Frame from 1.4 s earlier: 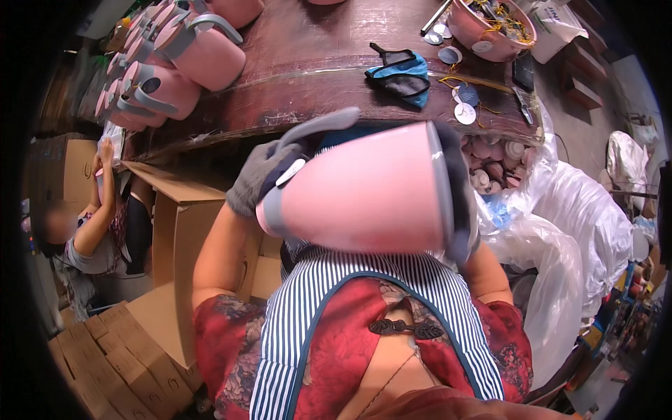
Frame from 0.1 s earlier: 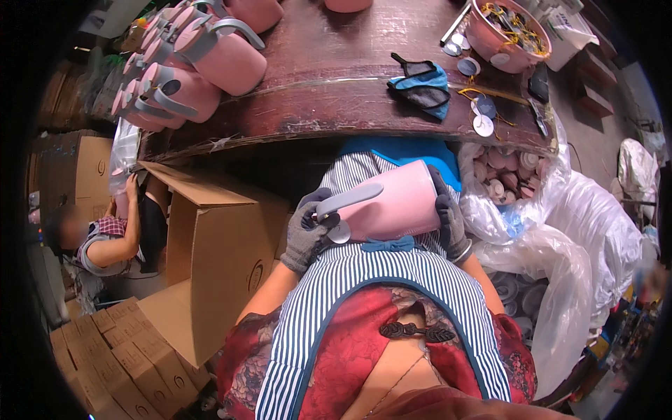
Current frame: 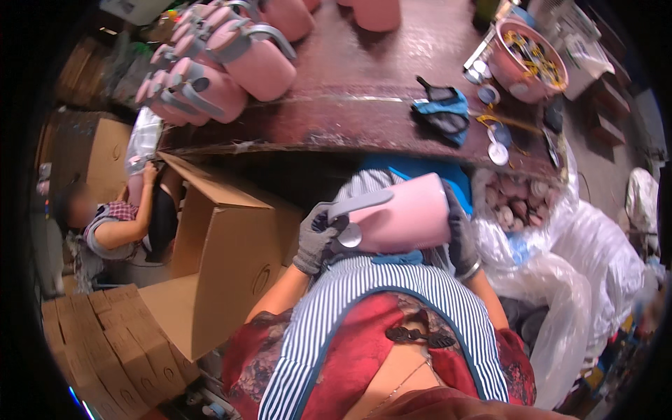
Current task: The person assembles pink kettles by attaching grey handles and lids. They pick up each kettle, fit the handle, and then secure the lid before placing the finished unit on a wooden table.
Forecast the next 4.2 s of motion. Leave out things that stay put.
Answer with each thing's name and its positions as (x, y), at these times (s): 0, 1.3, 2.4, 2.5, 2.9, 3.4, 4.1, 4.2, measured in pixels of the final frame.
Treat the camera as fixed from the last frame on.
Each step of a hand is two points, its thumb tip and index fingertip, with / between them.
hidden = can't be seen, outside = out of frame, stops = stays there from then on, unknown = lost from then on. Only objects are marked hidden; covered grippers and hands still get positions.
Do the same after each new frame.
pink kettle with grey handle: (394, 215) (279, 74) stops
pink kettle with grey handle: (376, 13) outside (487, 186) (475, 203) (443, 235) (399, 230) (411, 217) (409, 216)
pink kettle lid: hidden hidden hidden hidden (486, 242) (455, 231) (460, 199) (460, 197)
left hand: (341, 222)/(338, 210) outside (353, 188)/(334, 145) (375, 218)/(366, 176) (427, 228)/(439, 194) (401, 222)/(413, 189) (431, 227)/(427, 197) (433, 228)/(428, 198)
right hand: (453, 220)/(446, 184) (490, 215)/(487, 205) (502, 187)/(513, 192) (521, 202)/(530, 200) (509, 239)/(492, 217) (441, 262)/(431, 222) (457, 200)/(454, 162) (455, 193)/(456, 157)

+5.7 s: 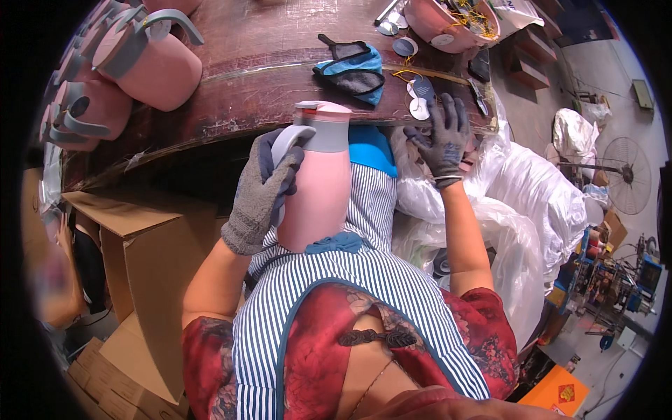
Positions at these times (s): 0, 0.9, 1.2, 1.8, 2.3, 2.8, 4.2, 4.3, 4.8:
pink kettle with grey handle: (316, 184) (332, 177) (324, 167) (347, 150) (335, 158) (278, 162) (321, 201) (313, 205) (290, 205)
pink kettle lid: (323, 108) (352, 107) (347, 102) (339, 92) (334, 84) (284, 89) (370, 140) (361, 140) hidden
round tag with gold string: (420, 108) (384, 145) (370, 160) (348, 112) hidden hidden hidden hidden hidden
grey round kettle base: hidden hidden hidden hidden hidden hidden (382, 180) (373, 188) (411, 232)
left hand: (302, 155)/(297, 135) (323, 166)/(325, 144) (263, 116)/(290, 113) (336, 112)/(343, 85) (286, 105)/(307, 93) (230, 68)/(242, 59) (343, 151)/(356, 135) (335, 147)/(346, 129) (209, 159)/(189, 150)
right hand: (416, 124)/(427, 105) (349, 160)/(355, 143) (381, 140)/(382, 124) (367, 104)/(381, 55) (468, 257)/(473, 255) (465, 256)/(478, 254) (369, 209)/(382, 169) (362, 216)/(374, 174) (381, 271)/(425, 208)

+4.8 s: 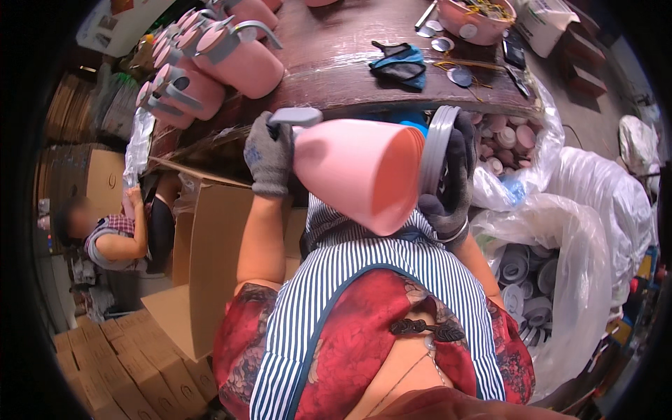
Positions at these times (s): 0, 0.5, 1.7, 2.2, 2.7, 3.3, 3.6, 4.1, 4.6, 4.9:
pink kettle with grey handle: (352, 168) (340, 167) (289, 25) (267, 26) stops
pink kettle with grey handle: hidden outside outside outside outside (339, 34) (363, 153) (371, 170) (388, 169) (393, 170)
pink kettle lid: hidden hidden hidden hidden hidden (527, 143) (410, 98) (402, 115) (432, 127) (439, 134)
grey round kettle base: (439, 152) (401, 154) (312, 31) hidden hidden hidden hidden hidden hidden hidden
left hand: (287, 119)/(272, 114) (270, 132)/(271, 139) (293, 12)/(298, 7) outside outside (282, 29)/(274, 17) (344, 117)/(353, 92) (361, 137)/(353, 118) (385, 140)/(381, 120) (385, 143)/(379, 122)
right hand: (416, 194)/(449, 129) (389, 220)/(389, 135) (430, 96)/(403, 101) (447, 116)/(431, 120) (500, 152)/(514, 152) (526, 142)/(546, 142) (415, 139)/(422, 67) (412, 147)/(388, 102) (446, 152)/(414, 81) (440, 145)/(441, 102)

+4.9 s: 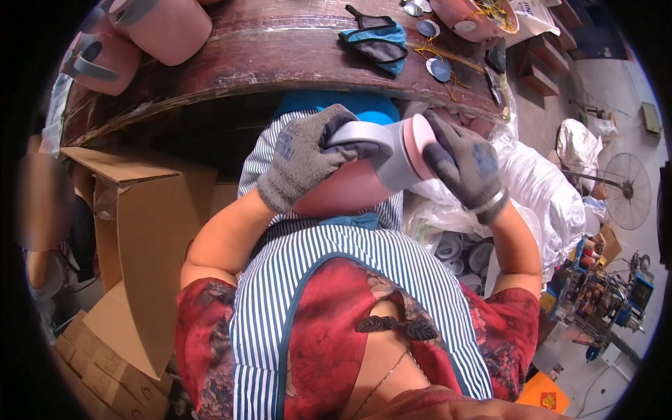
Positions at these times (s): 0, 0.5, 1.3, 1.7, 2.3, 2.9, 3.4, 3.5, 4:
pink kettle with grey handle: (355, 173) (339, 195) (338, 126) (338, 124) (342, 126) (346, 115) (361, 95) (362, 113) (347, 124)
pink kettle lid: (422, 147) (392, 109) (341, 55) (346, 57) (359, 57) (362, 36) (384, 37) (367, 61) (353, 55)
round tag with gold string: (439, 69) (439, 69) (435, 67) (424, 97) (387, 103) (377, 52) (366, 44) (344, 31) hidden
left hand: (357, 148)/(350, 118) (355, 176)/(354, 141) (324, 96)/(330, 93) (318, 123)/(324, 96) (317, 91)/(328, 91) (363, 73)/(371, 45) (346, 44)/(370, 32) (326, 22)/(342, 12) (322, 80)/(349, 67)
right hand: (423, 162)/(430, 109) (393, 232)/(362, 210) (435, 81)/(443, 64) (439, 97)/(433, 86) (396, 103)/(387, 90) (395, 73)/(398, 33) (417, 79)/(431, 45) (419, 122)/(434, 92) (438, 262)/(459, 264)

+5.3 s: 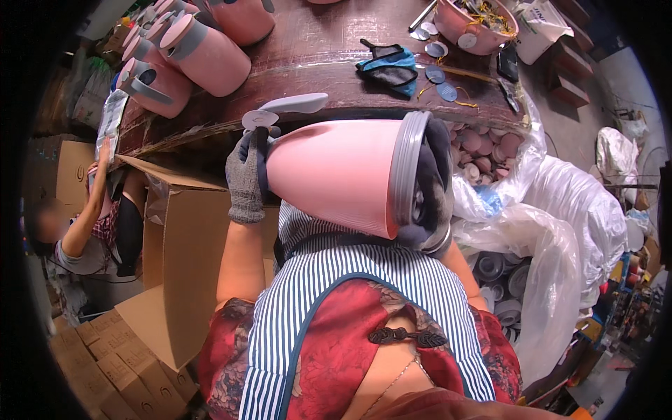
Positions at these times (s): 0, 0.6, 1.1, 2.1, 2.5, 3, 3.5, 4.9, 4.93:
pink kettle with grey handle: (334, 173) (340, 167) (256, 31) (251, 35) stops
pink kettle with grey handle: hidden outside outside outside outside outside (363, 57) (359, 170) (359, 172)
pink kettle lid: hidden (277, 122) hidden hidden hidden outside outside hidden hidden
pink kettle lid: hidden hidden hidden hidden hidden (490, 135) (417, 32) (422, 137) (426, 140)
left hand: (260, 129)/(271, 132) (311, 172)/(329, 148) (226, 14)/outside outside (351, 28)/outside outside (381, 84)/(365, 38) (382, 173)/(381, 135) (383, 172)/(382, 134)
right hand: (403, 234)/(415, 150) (410, 127)/(361, 136) (433, 133)/(404, 134) (474, 171)/(478, 167) (453, 184)/(457, 177) (487, 148)/(506, 124) (432, 87)/outside (411, 147)/(421, 102) (411, 154)/(423, 107)

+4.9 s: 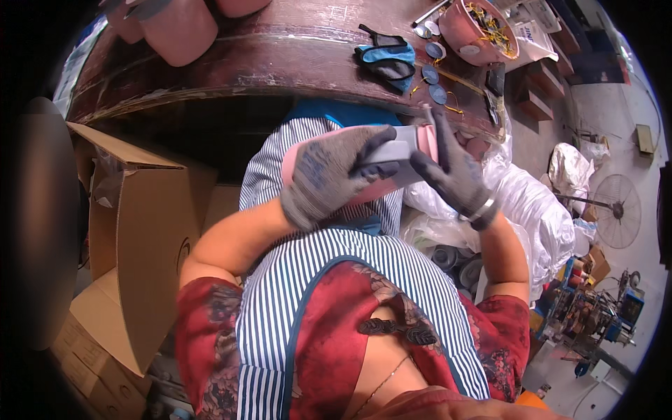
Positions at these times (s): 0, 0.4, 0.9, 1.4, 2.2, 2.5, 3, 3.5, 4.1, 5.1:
pink kettle with grey handle: (346, 163) (356, 169) (372, 196) (343, 144) (341, 137) (341, 126) (386, 102) (320, 131) (376, 130) (338, 172)
pink kettle lid: (427, 144) (429, 155) (398, 116) (356, 73) (358, 65) (359, 57) (380, 59) (285, 57) (362, 67) hidden
round tag with gold string: (438, 94) (438, 94) (438, 94) (434, 98) (384, 104) (393, 78) (380, 64) (294, 25) hidden hidden
grey round kettle base: hidden hidden hidden hidden hidden hidden hidden hidden (470, 205) (431, 190)
left hand: (382, 171)/(388, 131) (401, 191)/(408, 150) (388, 189)/(389, 146) (332, 113)/(338, 100) (346, 117)/(346, 102) (291, 58)/(326, 55) (329, 63)/(355, 49) (292, 15)/(298, 12) (342, 94)/(366, 80) (228, 109)/(240, 114)
right hand: (414, 156)/(427, 109) (429, 143)/(423, 121) (426, 167)/(415, 131) (426, 117)/(435, 99) (395, 110)/(389, 100) (409, 107)/(403, 98) (383, 84)/(388, 69) (435, 274)/(447, 266) (475, 210)/(485, 204) (410, 251)/(436, 177)

